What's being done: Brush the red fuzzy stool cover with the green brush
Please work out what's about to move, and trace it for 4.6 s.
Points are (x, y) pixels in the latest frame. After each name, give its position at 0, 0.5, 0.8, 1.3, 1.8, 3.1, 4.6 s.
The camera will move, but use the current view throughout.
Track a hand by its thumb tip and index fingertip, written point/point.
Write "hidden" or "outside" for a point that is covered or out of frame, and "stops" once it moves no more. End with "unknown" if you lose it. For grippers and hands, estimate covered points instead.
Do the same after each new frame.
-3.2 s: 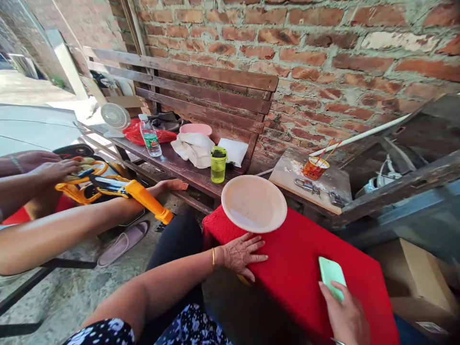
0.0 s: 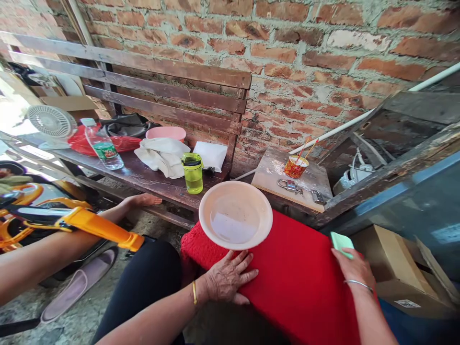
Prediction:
green scrub brush: (342, 244) (274, 240) (341, 272) (306, 281) (333, 310) (313, 320) (333, 310)
left hand: (247, 307)/(257, 272) (248, 305)/(256, 270) (247, 304)/(257, 269) (246, 303)/(255, 268) (246, 299)/(254, 266) (246, 296)/(254, 265) (250, 299)/(255, 267)
right hand: (334, 247)/(341, 250) (272, 250)/(275, 246) (320, 273)/(322, 271) (308, 297)/(308, 288) (333, 328)/(331, 315) (320, 344)/(319, 329) (315, 314)/(319, 306)

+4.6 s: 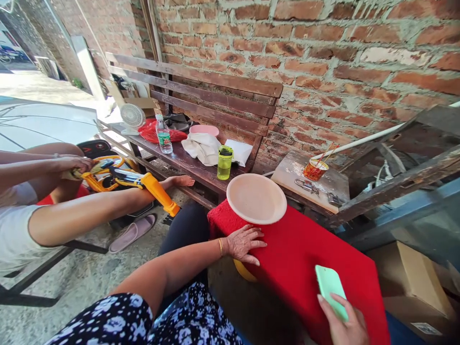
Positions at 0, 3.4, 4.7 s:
green scrub brush: (331, 289) (265, 239) (293, 258)
left hand: (259, 266)/(266, 245) (263, 306)/(265, 304) (237, 195)/(234, 193)
right hand: (314, 287)/(320, 287) (261, 244)/(268, 245) (284, 260)/(292, 263)

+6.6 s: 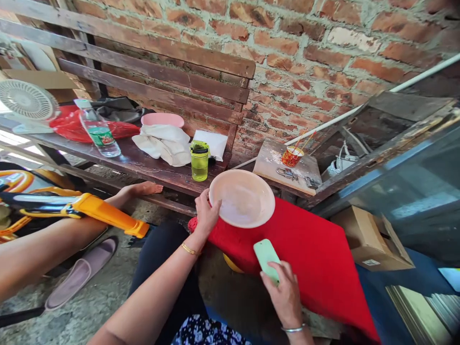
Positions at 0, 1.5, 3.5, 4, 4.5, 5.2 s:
green scrub brush: (267, 258) (361, 299) hidden (292, 234) (302, 219) (354, 236)
left hand: (219, 201)/(213, 190) (254, 245)/(254, 245) unknown
right hand: (270, 270)/(273, 265) (351, 301)/(356, 302) unknown

